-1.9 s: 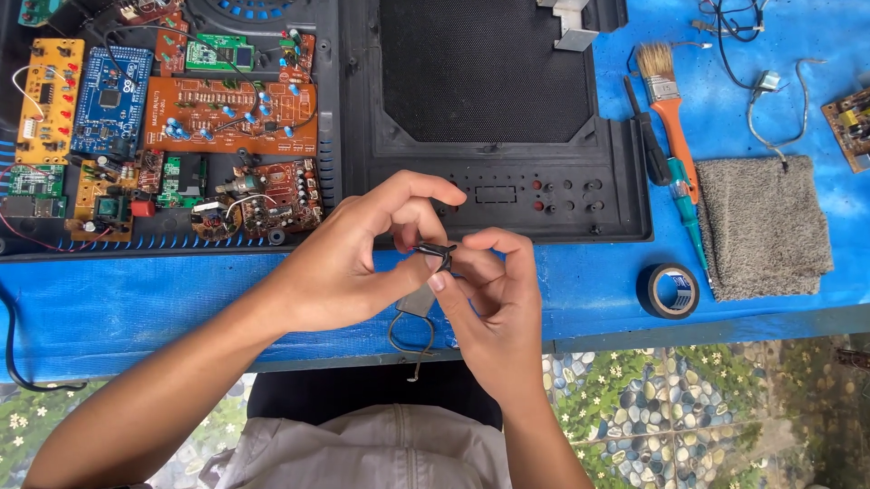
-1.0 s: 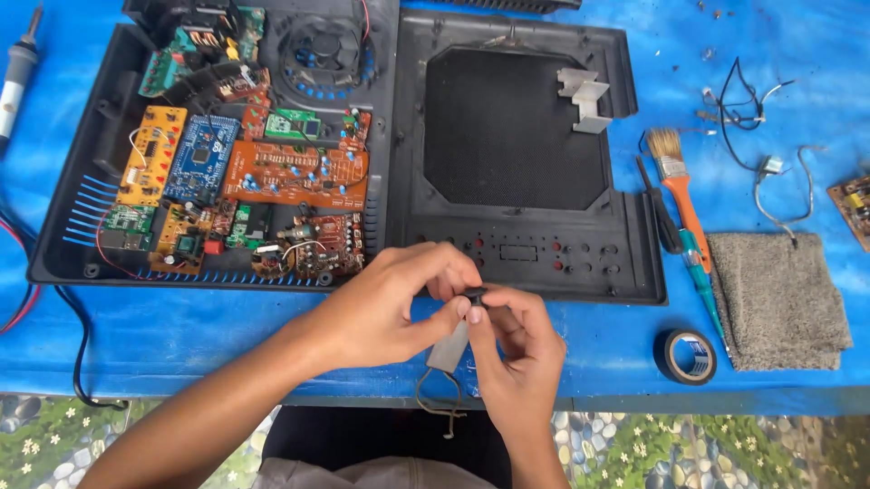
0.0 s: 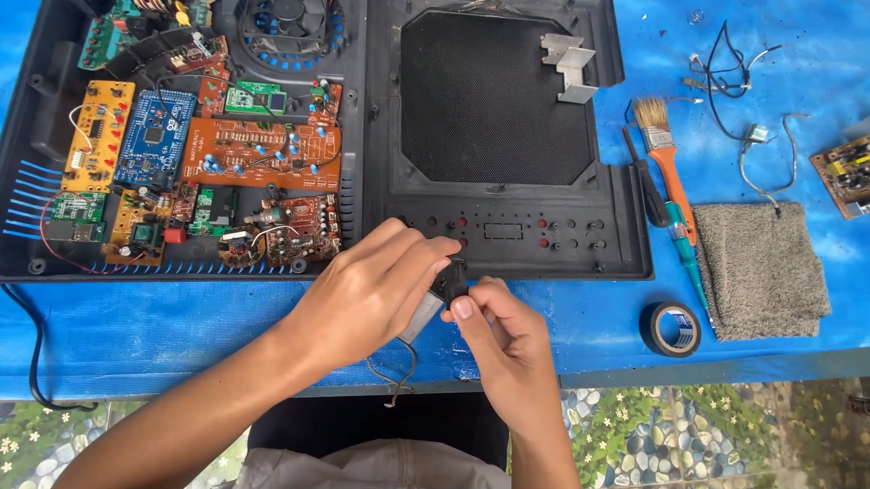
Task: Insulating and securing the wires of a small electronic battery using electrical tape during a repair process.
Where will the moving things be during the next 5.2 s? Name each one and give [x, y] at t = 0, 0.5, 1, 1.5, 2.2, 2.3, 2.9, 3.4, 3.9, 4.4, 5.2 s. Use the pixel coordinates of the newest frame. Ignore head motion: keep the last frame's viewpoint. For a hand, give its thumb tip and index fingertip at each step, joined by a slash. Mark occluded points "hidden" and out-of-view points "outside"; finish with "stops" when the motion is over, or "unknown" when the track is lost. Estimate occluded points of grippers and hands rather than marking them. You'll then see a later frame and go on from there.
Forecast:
small silver battery with taped wires: [426, 312] [428, 320] [431, 324] [439, 328] [440, 329] [441, 330] [450, 336] [457, 332] [446, 312] [412, 282] [415, 280]
left hand: [439, 262]/[451, 246] [440, 275]/[461, 261] [454, 283]/[461, 277] [441, 284]/[457, 292] [456, 297]/[464, 281] [445, 290]/[461, 283] [444, 290]/[484, 270] [469, 285]/[481, 285] [438, 254]/[450, 280] [407, 240]/[420, 270] [410, 254]/[423, 274]
right hand: [459, 304]/[441, 323] [506, 287]/[481, 313] [494, 286]/[492, 271] [481, 290]/[508, 287] [478, 303]/[467, 285] [480, 302]/[465, 292] [484, 305]/[486, 294] [487, 300]/[486, 281] [465, 266]/[457, 247] [432, 265]/[433, 251] [435, 259]/[435, 264]

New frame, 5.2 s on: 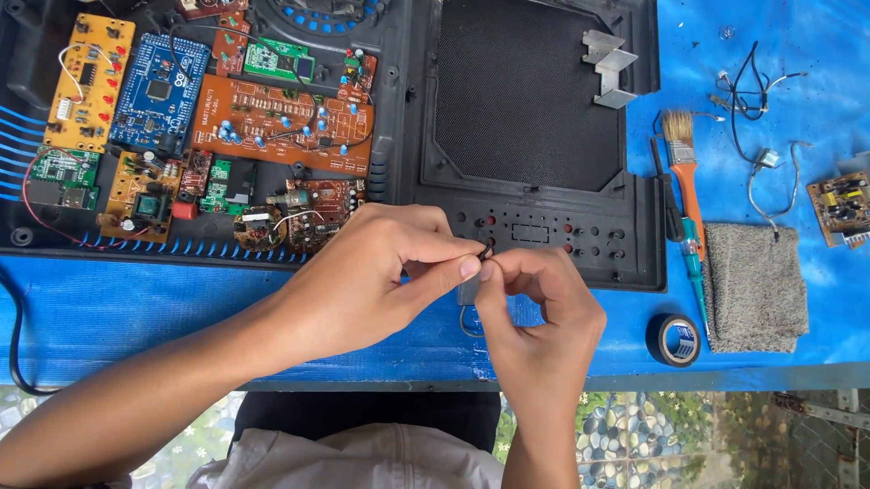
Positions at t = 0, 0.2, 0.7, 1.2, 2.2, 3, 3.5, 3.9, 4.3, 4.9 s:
small silver battery with taped wires: [470, 289] [469, 287] [468, 290] [470, 297] [465, 305] [471, 316] [466, 327] [465, 330] [468, 337] [475, 335]
left hand: [477, 266]/[481, 285] [476, 264]/[477, 290] [477, 265]/[476, 289] [473, 256]/[469, 282] [473, 269]/[462, 299] [474, 271]/[454, 302] [475, 280]/[467, 311] [475, 278]/[455, 309] [482, 284]/[455, 315] [484, 282]/[455, 311]
right hand: [486, 266]/[487, 273] [487, 265]/[491, 276] [487, 271]/[492, 281] [489, 287]/[495, 291] [488, 282]/[492, 285] [500, 301]/[504, 298] [487, 300]/[486, 298] [488, 301]/[490, 304] [489, 315]/[497, 314] [502, 334]/[510, 327]

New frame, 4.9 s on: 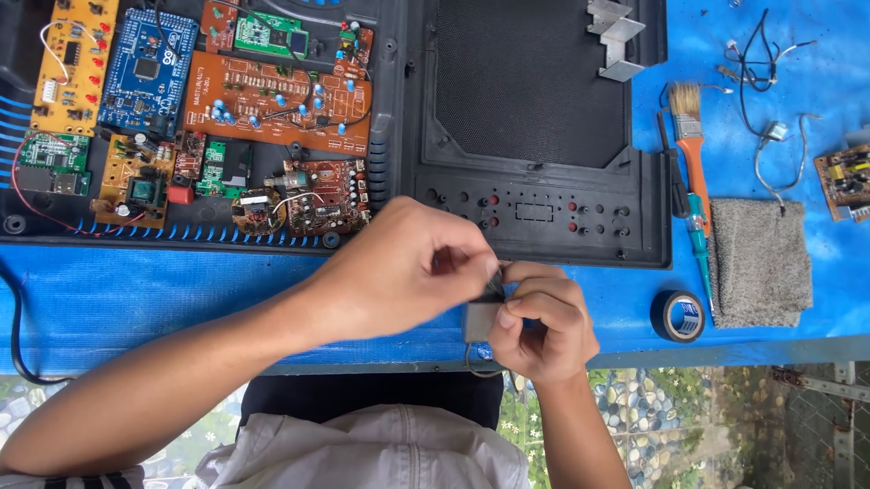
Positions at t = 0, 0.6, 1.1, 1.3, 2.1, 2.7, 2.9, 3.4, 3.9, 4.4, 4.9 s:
small silver battery with taped wires: [481, 316] hidden hidden hidden hidden [470, 292] [491, 311] [497, 343] [483, 339] [488, 347] [488, 351]
left hand: [490, 262]/[461, 293] [406, 228]/[408, 231] [389, 205]/[384, 216] [397, 213]/[389, 224] [390, 220]/[385, 235] [444, 256]/[442, 266] [468, 268]/[458, 287] [501, 290]/[483, 313] [502, 288]/[481, 315] [512, 294]/[495, 324] [506, 305]/[518, 326]
right hand: [508, 315]/[517, 308] [493, 288]/[480, 277] [490, 308]/[499, 285] [493, 283]/[488, 279] [517, 306]/[499, 301] [535, 347]/[519, 329] [533, 361]/[523, 334] [514, 364]/[511, 343] [505, 362]/[505, 352] [527, 374]/[543, 350] [509, 326]/[527, 316]

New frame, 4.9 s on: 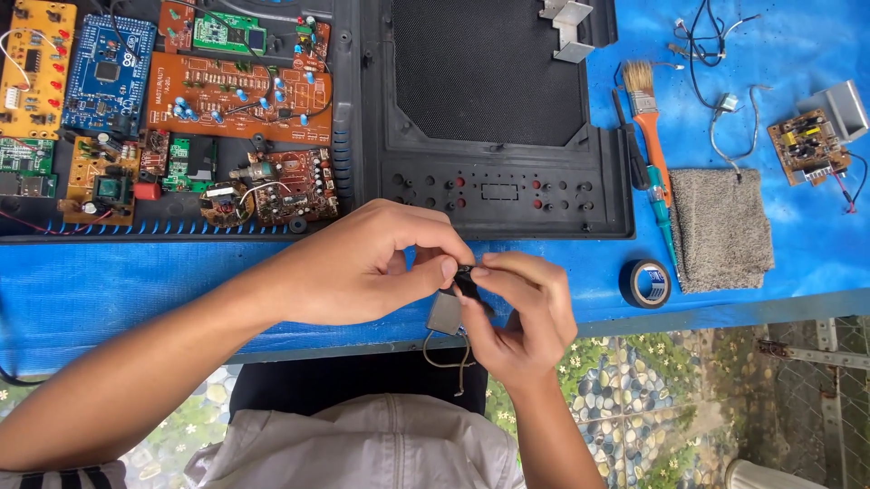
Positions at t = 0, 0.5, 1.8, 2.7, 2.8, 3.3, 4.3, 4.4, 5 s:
small silver battery with taped wires: [446, 311] [448, 308] [440, 312] [447, 325] [446, 320] [456, 326] [465, 297] [468, 292] [476, 290]
left hand: [457, 264]/[473, 285] [467, 257]/[475, 267] [465, 271]/[478, 265] [471, 275]/[461, 272] [469, 271]/[458, 272] [472, 269]/[458, 267] [458, 238]/[477, 214] [462, 236]/[476, 211] [470, 228]/[485, 228]
right hand: [468, 289]/[483, 277] [496, 290]/[487, 256] [493, 277]/[490, 271] [512, 271]/[496, 239] [503, 283]/[487, 263] [496, 275]/[487, 272] [485, 265]/[480, 240] [490, 258]/[492, 242] [499, 249]/[499, 244]

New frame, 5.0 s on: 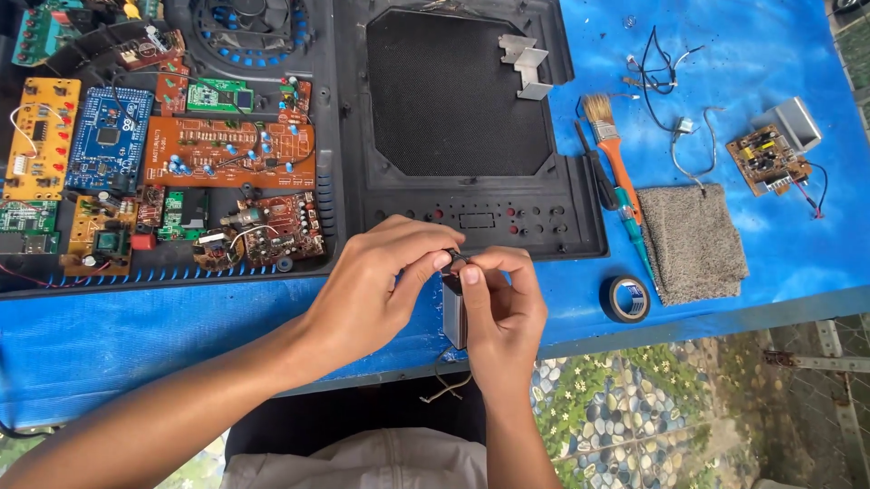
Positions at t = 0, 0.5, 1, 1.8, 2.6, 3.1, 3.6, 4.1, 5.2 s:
small silver battery with taped wires: [454, 311] [458, 328] [463, 328] [462, 345] [477, 336] [475, 328] [464, 347] [459, 335] [435, 316]
left hand: [443, 254]/[458, 253] [448, 267]/[464, 284] [449, 275]/[455, 276] [461, 343]/[456, 317] [324, 395]/[283, 395] outside/[336, 403] [381, 447]/[389, 401] [450, 289]/[452, 294] [444, 277]/[447, 280]
right hand: [473, 272]/[473, 267] [479, 278]/[472, 261] [489, 280]/[489, 265] [497, 287]/[496, 278] [512, 292]/[507, 283] [516, 286]/[512, 280] [491, 295]/[487, 288] [481, 275]/[489, 275] [467, 284]/[463, 303]

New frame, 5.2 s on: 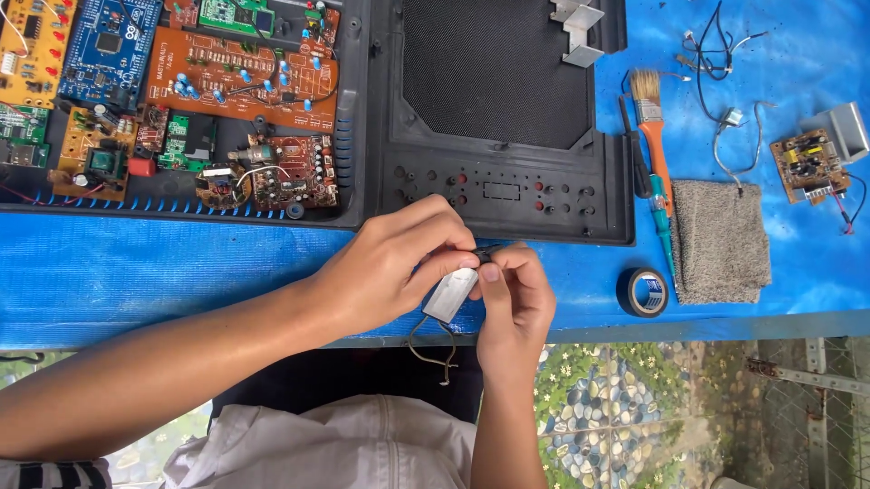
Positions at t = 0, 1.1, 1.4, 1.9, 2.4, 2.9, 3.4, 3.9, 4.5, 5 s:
small silver battery with taped wires: [451, 293] [439, 322] [435, 328] [435, 318] [444, 324] [441, 319] [449, 319] [462, 327] [454, 335] [454, 346]
left hand: [467, 254]/[471, 256] [452, 267]/[466, 269] [463, 276]/[468, 269] [475, 263]/[478, 274] [478, 263]/[491, 274] [483, 261]/[486, 230] [467, 274]/[470, 268] [476, 265]/[477, 294] [472, 296]/[459, 286] [477, 297]/[467, 312]
right hand: [488, 264]/[480, 282] [495, 271]/[482, 284] [494, 268]/[481, 283] [479, 277]/[481, 270] [481, 275]/[479, 276] [484, 287]/[486, 281] [485, 281]/[496, 276] [495, 279]/[493, 272] [486, 279]/[485, 268] [484, 297]/[483, 295]

